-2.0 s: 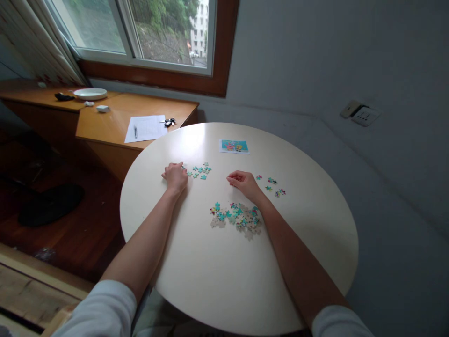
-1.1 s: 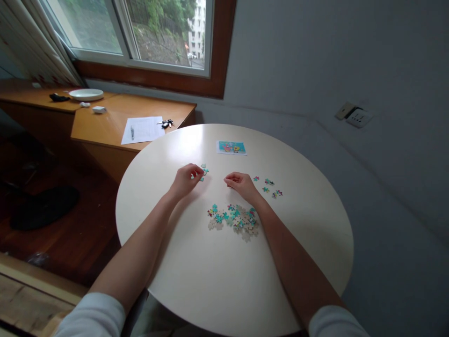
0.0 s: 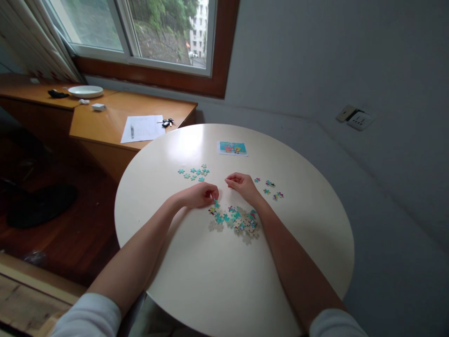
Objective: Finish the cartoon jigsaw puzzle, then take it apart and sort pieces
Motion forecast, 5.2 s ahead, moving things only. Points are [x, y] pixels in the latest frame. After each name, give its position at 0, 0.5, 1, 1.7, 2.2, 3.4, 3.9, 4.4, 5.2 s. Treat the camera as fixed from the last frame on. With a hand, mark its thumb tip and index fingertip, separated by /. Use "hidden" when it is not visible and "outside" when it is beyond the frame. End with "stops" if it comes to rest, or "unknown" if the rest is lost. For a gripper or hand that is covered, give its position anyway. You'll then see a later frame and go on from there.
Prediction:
teal jigsaw piece: [215, 203] [217, 181] [220, 184] [220, 182] [221, 183] [219, 180] [216, 177] hidden hidden
left hand: [211, 202]/[215, 203] [215, 181]/[213, 181] [218, 183]/[216, 183] [217, 182]/[217, 181] [218, 185]/[221, 181] [219, 185]/[221, 179] [218, 180]/[220, 174] [212, 171]/[215, 171] [200, 163]/[206, 165]

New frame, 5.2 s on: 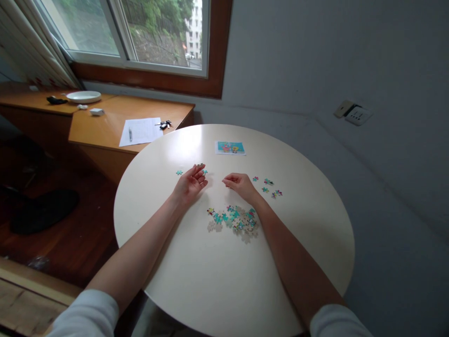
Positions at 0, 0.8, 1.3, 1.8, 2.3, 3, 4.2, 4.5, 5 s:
left hand: [198, 164]/[204, 166] [205, 169]/[209, 171] [218, 185]/[223, 180] [222, 189]/[224, 183] [222, 190]/[222, 182] [222, 188]/[224, 183] [221, 183]/[219, 179] [219, 181]/[217, 176] [218, 180]/[215, 174]

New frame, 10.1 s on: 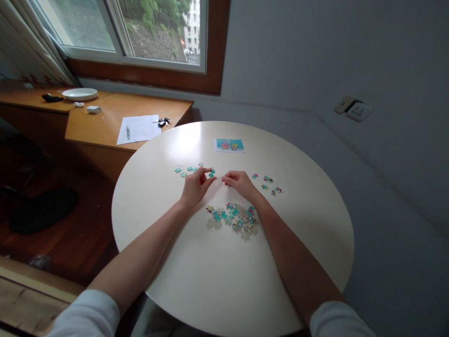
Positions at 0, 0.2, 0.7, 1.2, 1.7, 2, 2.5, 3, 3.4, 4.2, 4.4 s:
teal jigsaw piece: [212, 173] [211, 173] [211, 174] [212, 174] [195, 162] [187, 160] [184, 161] [186, 168] [186, 170] hidden hidden
left hand: [216, 177]/[213, 172] [214, 176]/[213, 171] [215, 178]/[211, 174] [218, 178]/[210, 175] [200, 166]/[197, 163] [191, 162]/[188, 159] [188, 162]/[185, 160] [189, 170]/[186, 168] [186, 170]/[186, 167] [181, 168]/[182, 164] [184, 167]/[181, 162]
right hand: [221, 178]/[222, 182] [221, 178]/[223, 182] [221, 178]/[222, 182] [221, 178]/[223, 182] [221, 178]/[223, 182] [221, 178]/[223, 182] [221, 178]/[223, 182] [221, 178]/[223, 182] [221, 178]/[222, 182] [226, 172]/[227, 177] [230, 170]/[230, 175]

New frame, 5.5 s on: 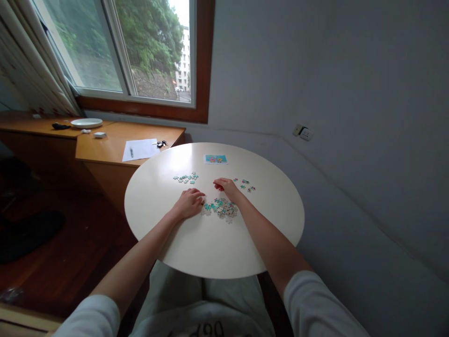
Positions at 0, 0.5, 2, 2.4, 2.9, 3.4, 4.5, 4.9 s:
yellow and black jigsaw piece: hidden hidden hidden hidden [200, 204] [199, 198] [230, 195] [253, 195]
left hand: [201, 199]/[206, 196] [203, 207]/[209, 204] [197, 202]/[199, 199] [199, 204]/[200, 202] [198, 206]/[201, 204] [199, 200]/[198, 198] [194, 192]/[196, 190] [193, 193]/[196, 192]
right hand: [214, 180]/[216, 185] [220, 202]/[219, 196] [217, 213]/[216, 206] [217, 212]/[217, 207] [217, 216]/[216, 208] [205, 213]/[205, 202] [233, 193]/[231, 192] [253, 194]/[251, 194]

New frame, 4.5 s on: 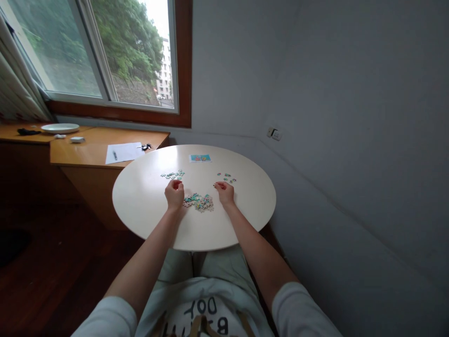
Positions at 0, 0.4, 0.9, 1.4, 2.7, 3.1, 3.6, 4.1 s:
yellow and black jigsaw piece: [215, 185] [234, 185] [233, 186] hidden [233, 186] [233, 186] hidden hidden
teal patterned jigsaw piece: hidden hidden hidden hidden [212, 192] [213, 191] [220, 188] [222, 188]
left hand: [181, 183]/[183, 182] [181, 184]/[183, 183] [182, 184]/[184, 184] [186, 189]/[189, 189] [203, 196]/[204, 195] stops
right hand: [216, 183]/[215, 183] [235, 185]/[233, 185] [233, 186]/[234, 185] [218, 187]/[217, 186] [213, 190]/[213, 194] [215, 188]/[215, 191] [221, 184]/[222, 188] [223, 185]/[224, 186]

